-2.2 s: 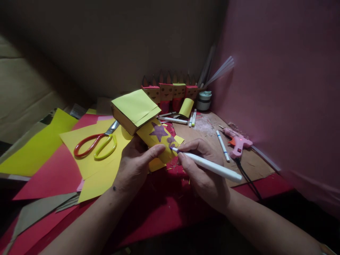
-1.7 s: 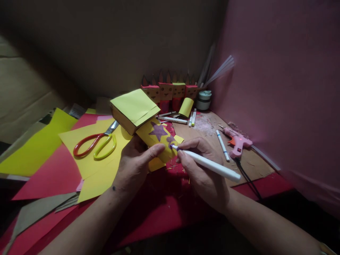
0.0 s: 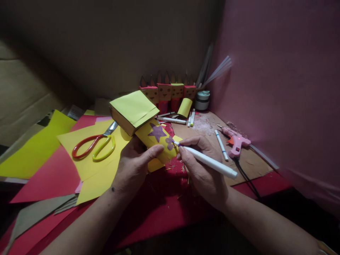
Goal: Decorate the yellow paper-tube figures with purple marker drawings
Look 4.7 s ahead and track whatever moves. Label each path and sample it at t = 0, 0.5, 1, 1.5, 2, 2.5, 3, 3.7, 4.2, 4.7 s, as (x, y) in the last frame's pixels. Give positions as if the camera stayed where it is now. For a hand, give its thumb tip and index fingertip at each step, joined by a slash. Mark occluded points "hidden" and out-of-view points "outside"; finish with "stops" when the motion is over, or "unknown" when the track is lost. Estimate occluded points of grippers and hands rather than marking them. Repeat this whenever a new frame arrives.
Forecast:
white marker with purple tip: (206, 159) (207, 162) (208, 161) (209, 162) (210, 162) (211, 162) (211, 162) (212, 163) stops
right hand: (179, 149)/(181, 147) (178, 153)/(180, 151) (180, 152)/(182, 150) (180, 153)/(182, 151) (181, 153)/(183, 152) (181, 153)/(183, 152) (182, 154)/(184, 154) (182, 157)/(185, 157) stops

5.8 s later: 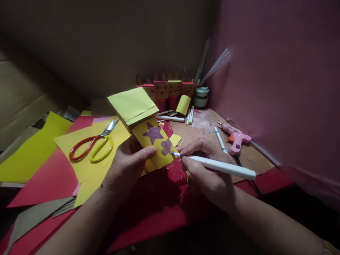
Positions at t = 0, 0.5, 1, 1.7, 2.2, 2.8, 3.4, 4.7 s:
left hand: (158, 146)/(157, 126) (160, 146)/(158, 126) (159, 147)/(158, 132) stops
right hand: (181, 159)/(186, 161) (182, 157)/(187, 159) (182, 156)/(188, 158) (182, 154)/(187, 156) (180, 154)/(185, 156) (182, 152)/(186, 154) (180, 156)/(186, 158) (180, 158)/(186, 160)

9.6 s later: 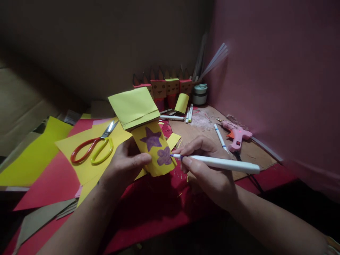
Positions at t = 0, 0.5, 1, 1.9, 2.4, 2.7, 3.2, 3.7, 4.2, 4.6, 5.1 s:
yellow paper-tube figure with box head: (146, 131) (146, 131) (142, 132) (154, 133) (156, 127) (153, 125) (142, 118) (146, 124) (142, 124) (141, 122) (139, 122)
white marker with purple tip: (215, 162) (215, 163) (215, 165) (187, 166) (187, 159) (182, 154) (171, 149) (197, 179) (206, 120) (199, 155) (199, 164)
left hand: (153, 154)/(156, 138) (155, 153)/(157, 138) (148, 153)/(155, 137) (157, 150)/(163, 139) (154, 143)/(153, 128) (143, 136)/(139, 126) (155, 143)/(131, 117) (147, 137)/(132, 120) stops
right hand: (179, 159)/(185, 159) (179, 162)/(185, 162) (179, 161)/(182, 160) (172, 163)/(172, 145) (174, 156)/(174, 141) (165, 154)/(167, 138) (154, 149)/(156, 132) (169, 165)/(156, 164) (168, 126)/(172, 118) (163, 156)/(166, 154) (162, 164)/(162, 160)

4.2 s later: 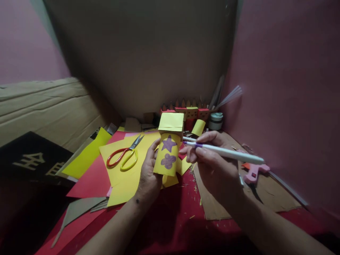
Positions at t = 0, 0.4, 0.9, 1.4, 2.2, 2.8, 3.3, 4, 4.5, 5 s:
white marker with purple tip: (224, 152) (218, 177) (217, 185) (215, 184) (213, 184) (210, 183) stops
left hand: (173, 155)/(161, 140) (173, 154)/(162, 139) (173, 154)/(161, 140) (174, 153)/(164, 140) (175, 153)/(166, 141) stops
right hand: (195, 151)/(199, 146) (189, 173)/(192, 171) (185, 179)/(187, 175) (185, 176)/(186, 173) (182, 175)/(184, 173) (181, 175)/(184, 174) (180, 174)/(183, 172) (178, 174)/(181, 172) (177, 174)/(181, 173) (180, 174)/(184, 176)

